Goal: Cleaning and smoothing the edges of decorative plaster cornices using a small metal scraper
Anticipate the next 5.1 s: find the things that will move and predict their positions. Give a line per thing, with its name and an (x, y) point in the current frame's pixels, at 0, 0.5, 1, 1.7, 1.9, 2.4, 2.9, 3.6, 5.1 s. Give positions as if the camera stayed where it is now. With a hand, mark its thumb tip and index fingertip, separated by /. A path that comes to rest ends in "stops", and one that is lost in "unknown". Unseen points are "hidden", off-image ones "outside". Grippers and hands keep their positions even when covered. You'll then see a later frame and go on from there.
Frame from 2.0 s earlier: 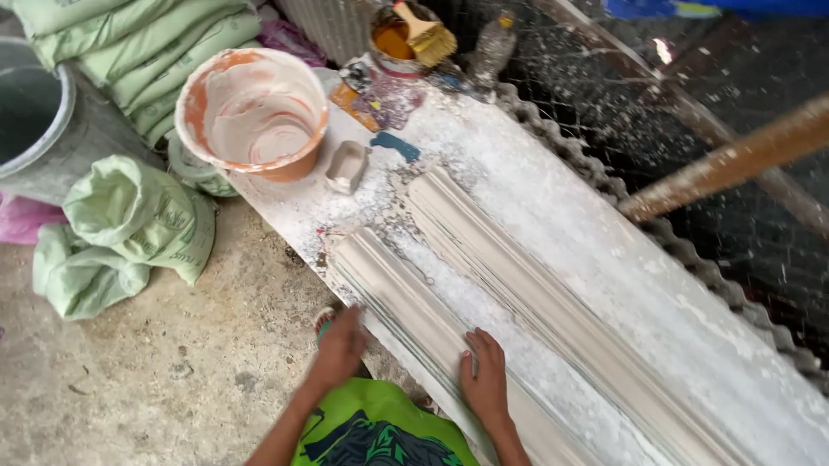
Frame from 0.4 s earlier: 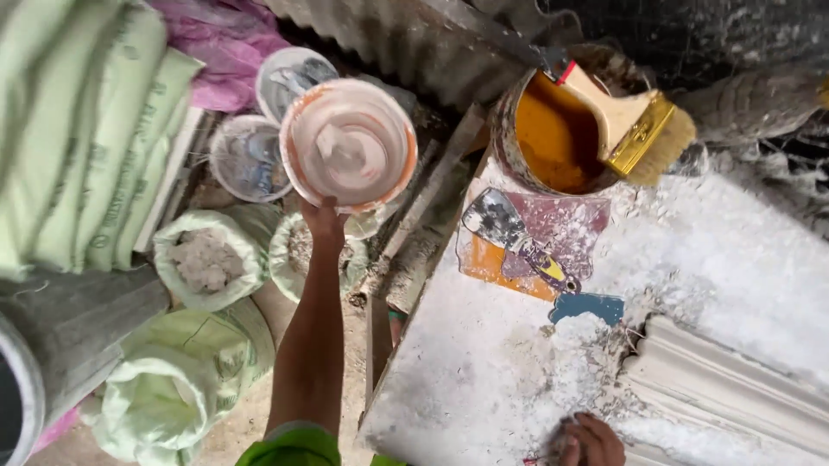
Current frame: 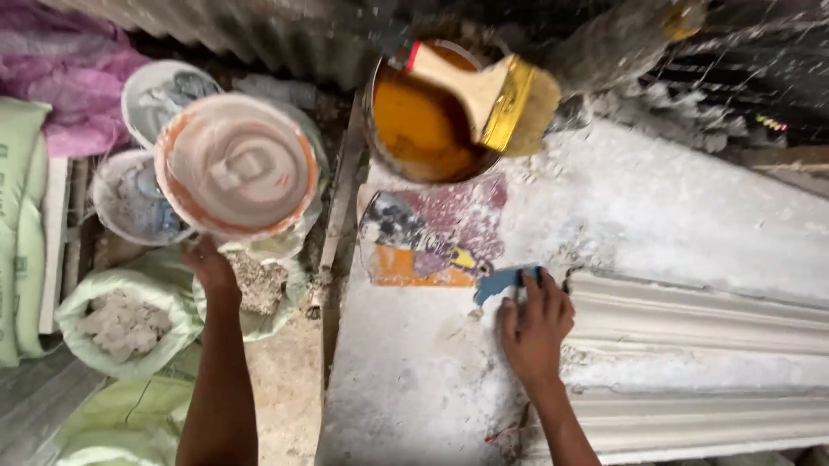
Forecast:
blue plastic profile scraper: (505, 283) (521, 304) (445, 227) stops
metal putty knife: (417, 236) (414, 229) (314, 435) (328, 437) (364, 453) (443, 429) outside (520, 465) (524, 458)
thin red string: hidden hidden (514, 453) (514, 453) (514, 453) (521, 453) (550, 423) (561, 425) (557, 434)
left hand: (230, 251)/(199, 228) (478, 268)/(471, 253) outside/(317, 433) outside/(317, 450) outside (440, 458)/(443, 463) outside outside outside
right hand: (514, 304)/(521, 278) (550, 307)/(557, 312) (550, 276)/(541, 247) (631, 449)/(600, 431) outside/(606, 448) outside/(519, 459) (562, 426)/(560, 439) (581, 422)/(572, 413) (568, 439)/(574, 437)

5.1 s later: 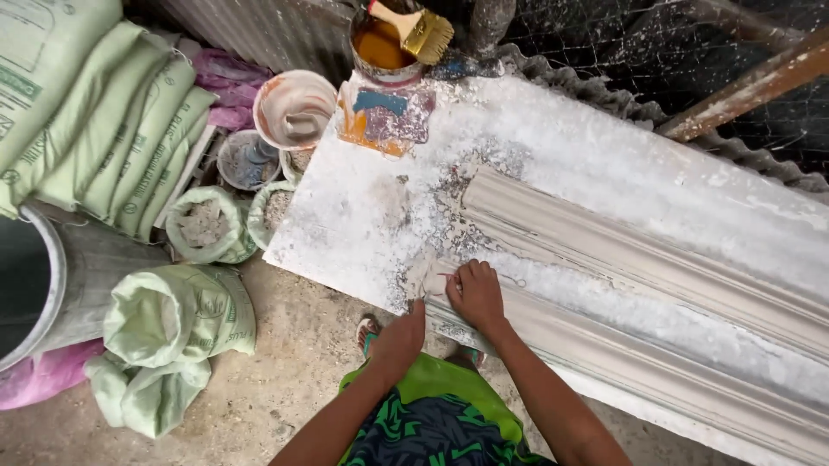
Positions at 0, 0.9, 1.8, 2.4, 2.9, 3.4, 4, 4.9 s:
metal putty knife: (418, 298) (420, 300) (420, 293) (425, 285) (430, 262) (421, 243) (454, 281) (491, 284)
thin red string: (446, 277) (444, 275) (443, 278) (445, 278) (448, 275) (446, 275) (438, 277) (425, 280)
left hand: (415, 330)/(417, 310) (403, 323)/(411, 306) (407, 314)/(410, 299) (411, 304)/(419, 289) (433, 288)/(432, 275) (421, 260)/(416, 252) (461, 285)/(448, 282) (468, 295)/(471, 287)
right hand: (451, 278)/(460, 284) (451, 275)/(465, 292) (455, 282)/(462, 286) (465, 285)/(457, 282) (464, 277)/(460, 281) (464, 282)/(460, 286) (503, 312)/(497, 281) (517, 297)/(499, 283)

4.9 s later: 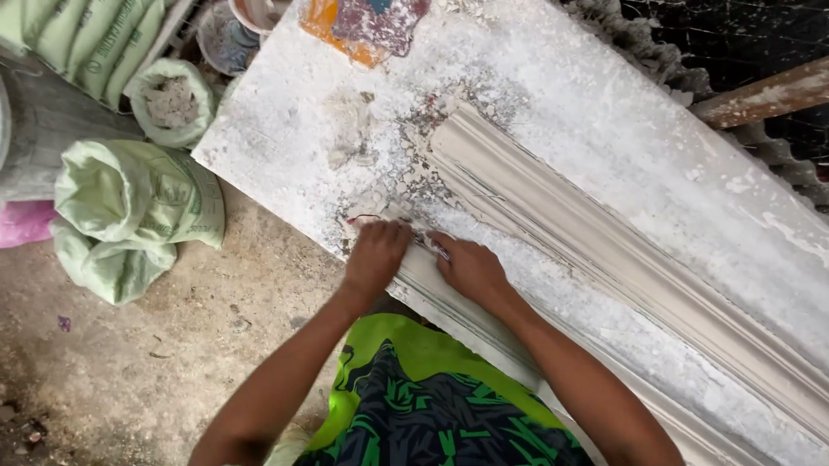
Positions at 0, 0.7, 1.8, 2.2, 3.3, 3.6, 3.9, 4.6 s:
metal putty knife: (422, 241) (412, 237) (539, 315) (721, 452) outside outside outside outside
left hand: (402, 245)/(409, 237) (401, 244)/(404, 226) (524, 305)/(542, 309) (709, 437)/(705, 434) outside outside outside outside
right hand: (445, 261)/(433, 241) (425, 263)/(420, 239) (584, 392)/(633, 428) (592, 409)/(625, 425) outside outside outside outside

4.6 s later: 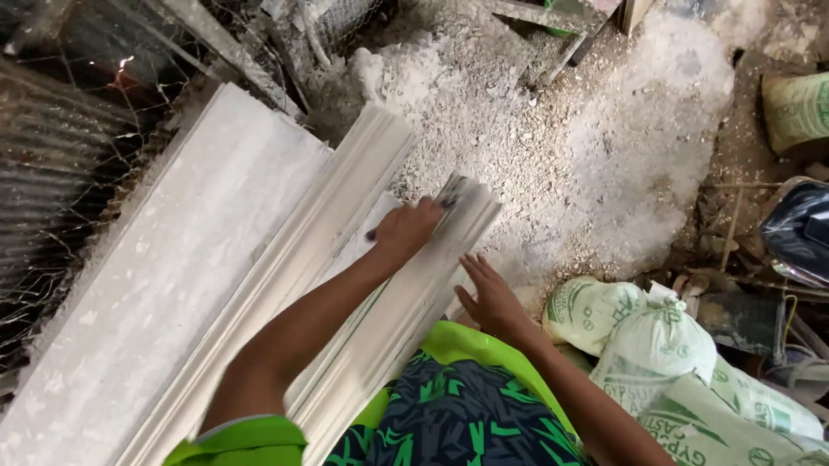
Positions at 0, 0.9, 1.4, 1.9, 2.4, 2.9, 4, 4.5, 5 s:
metal putty knife: (442, 202) (565, 203) (540, 206) (562, 197) (511, 183) (509, 172) (424, 116) (427, 106) (423, 64)
left hand: (431, 215)/(431, 216) (424, 227)/(411, 218) (426, 230)/(415, 222) (427, 227)/(414, 218) (427, 225)/(415, 215) (424, 223)/(404, 209) (336, 160)/(309, 147) (338, 161)/(311, 148) (347, 169)/(314, 157)
right hand: (455, 294)/(460, 261) (586, 213)/(573, 201) (567, 215)/(554, 204) (580, 208)/(569, 198) (536, 191)/(525, 186) (535, 177)/(524, 172) (448, 125)/(442, 119) (437, 107)/(433, 106) (445, 80)/(438, 86)

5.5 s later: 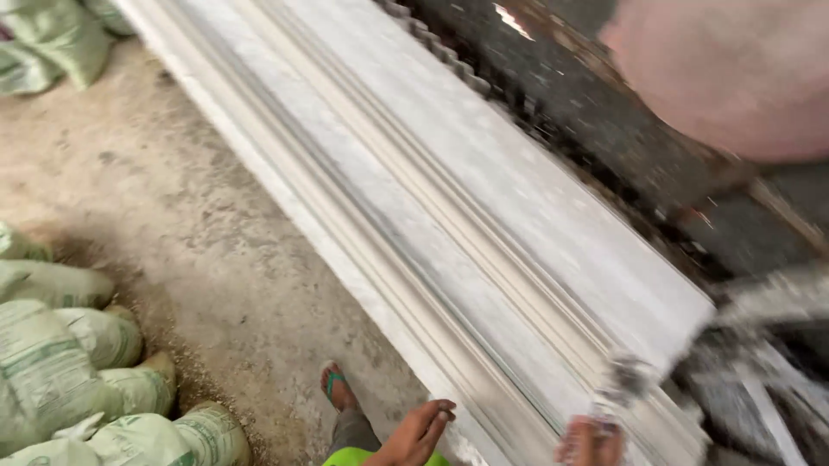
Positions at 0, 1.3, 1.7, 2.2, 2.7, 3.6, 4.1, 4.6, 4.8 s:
metal putty knife: (618, 393) outside outside outside outside outside outside (209, 91) (227, 117)
left hand: (443, 409)/(456, 400) (113, 4)/outside outside outside outside outside outside (186, 89)/(199, 99) (205, 116)/(219, 125)
right hand: (578, 420)/(579, 426) (146, 4)/outside outside outside outside (99, 18)/(119, 21) (81, 37)/(98, 42) (108, 110)/(128, 115) (120, 145)/(141, 148)

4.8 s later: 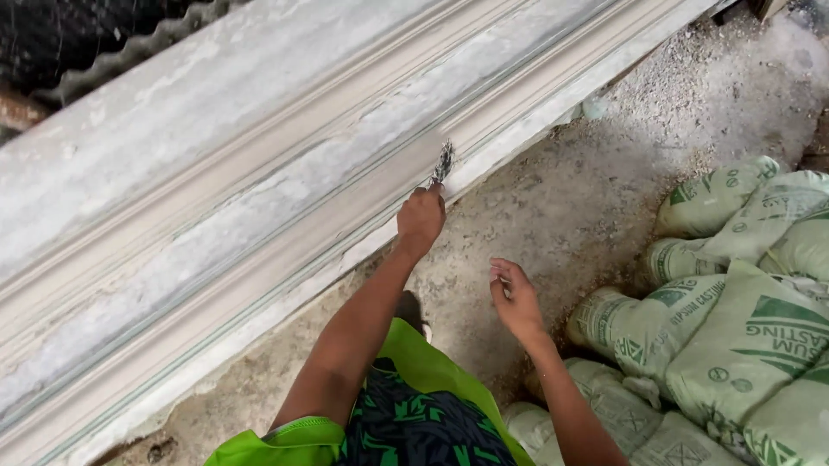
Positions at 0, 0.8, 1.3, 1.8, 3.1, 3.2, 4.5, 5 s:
metal putty knife: (440, 170) (653, 10) outside outside (622, 128) (608, 155) outside outside
left hand: (436, 198)/(439, 190) (647, 37)/(645, 37) outside outside (648, 136)/(642, 143) (635, 160)/(624, 164) outside outside
right hand: (495, 277)/(493, 258) (713, 104)/(703, 98) outside outside outside/(677, 10) (667, 16)/(651, 25) (62, 333)/(45, 336) outside

